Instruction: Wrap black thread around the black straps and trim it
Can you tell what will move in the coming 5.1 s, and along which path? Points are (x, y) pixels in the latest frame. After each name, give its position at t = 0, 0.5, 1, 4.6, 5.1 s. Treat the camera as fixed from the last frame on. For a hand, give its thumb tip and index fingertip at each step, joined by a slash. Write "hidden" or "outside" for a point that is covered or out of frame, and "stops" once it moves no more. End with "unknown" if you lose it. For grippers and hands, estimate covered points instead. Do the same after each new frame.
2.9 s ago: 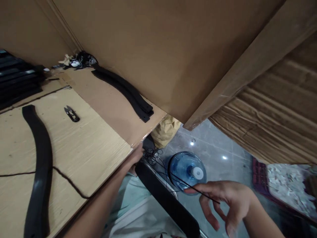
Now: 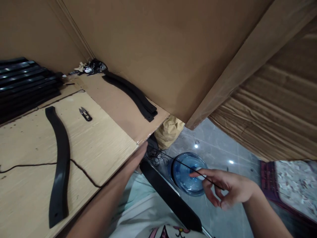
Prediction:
black thread: (178, 162) (178, 164) (178, 164) (178, 161) (175, 155)
right hand: (224, 216)/(190, 175) (221, 218)/(185, 173) (226, 225)/(186, 174) (227, 219)/(189, 178) (204, 165)/(198, 164)

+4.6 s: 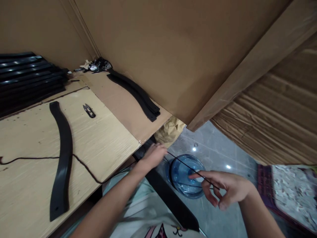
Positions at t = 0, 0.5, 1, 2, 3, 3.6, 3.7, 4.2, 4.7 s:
black thread: (179, 161) (179, 154) (171, 154) (153, 166) (56, 181) (58, 154) (58, 152) (70, 163) hidden
curved black strap: (65, 153) (65, 153) (65, 153) (65, 153) (65, 153) (58, 158) (57, 158) (56, 150) (76, 138)
right hand: (225, 220)/(189, 178) (204, 167)/(198, 165) (194, 149)/(191, 148) (175, 142)/(175, 140) (179, 157)/(183, 163) (62, 148)/(62, 151) (58, 148)/(62, 150) (69, 135)/(67, 140) (94, 124)/(87, 132)

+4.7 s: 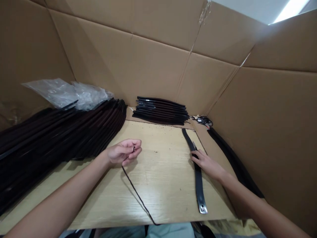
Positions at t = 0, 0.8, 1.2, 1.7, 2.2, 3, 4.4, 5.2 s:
black thread: (137, 192) (128, 188) (125, 181) (124, 182) (127, 180) (132, 175) (143, 166) (145, 139)
curved black strap: (197, 165) (198, 165) (184, 154) (184, 154) (184, 154) (184, 154) (187, 123) (180, 115)
left hand: (134, 150)/(132, 150) (131, 147)/(129, 150) (129, 145)/(128, 148) (131, 148)/(130, 150) (134, 147)/(134, 149) (137, 141)/(137, 143) (131, 117)/(130, 118) (151, 96)/(151, 98)
right hand: (199, 160)/(190, 160) (206, 162)/(195, 163) (179, 215)/(162, 198) (163, 143)/(156, 136) (173, 119)/(169, 120) unknown

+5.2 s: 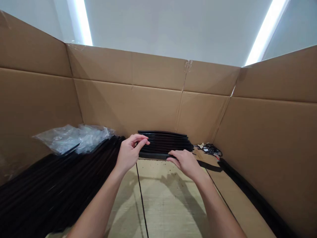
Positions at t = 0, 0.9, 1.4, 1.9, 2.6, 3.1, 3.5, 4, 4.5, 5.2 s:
black thread: (141, 195) (154, 205) (154, 205) (153, 205) (152, 205) (148, 195) (145, 194) (166, 200) (156, 211) (154, 210)
curved black strap: (179, 159) (179, 160) (179, 161) (181, 162) (183, 160) (180, 158) (178, 160) (181, 157) (184, 163) (176, 169)
left hand: (148, 139)/(148, 140) (164, 157)/(164, 158) (164, 156)/(164, 158) (165, 157)/(164, 159) (159, 158)/(161, 160) (143, 148)/(145, 150) (146, 151)/(148, 154) (166, 157)/(166, 160) (158, 165)/(161, 169) (155, 160)/(156, 166)
right hand: (167, 158)/(167, 156) (166, 163)/(164, 157) (164, 163)/(163, 158) (164, 160)/(164, 163) (168, 158)/(168, 162) (171, 158)/(170, 158) (169, 159)/(167, 160) (170, 155)/(170, 158) (166, 159)/(169, 162) (158, 170)/(163, 171)

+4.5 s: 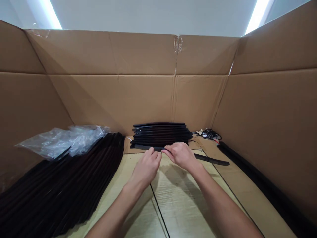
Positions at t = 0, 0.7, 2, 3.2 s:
black thread: (157, 202) (154, 202) (171, 191) (166, 193)
curved black strap: (181, 153) (173, 160) (170, 152) (170, 153)
left hand: (155, 158)/(159, 161) (151, 153)/(153, 159) (160, 160)/(163, 155) (159, 157)/(156, 153)
right hand: (163, 151)/(167, 153) (156, 163)/(162, 163) (164, 153)/(158, 150) (164, 153)/(164, 152)

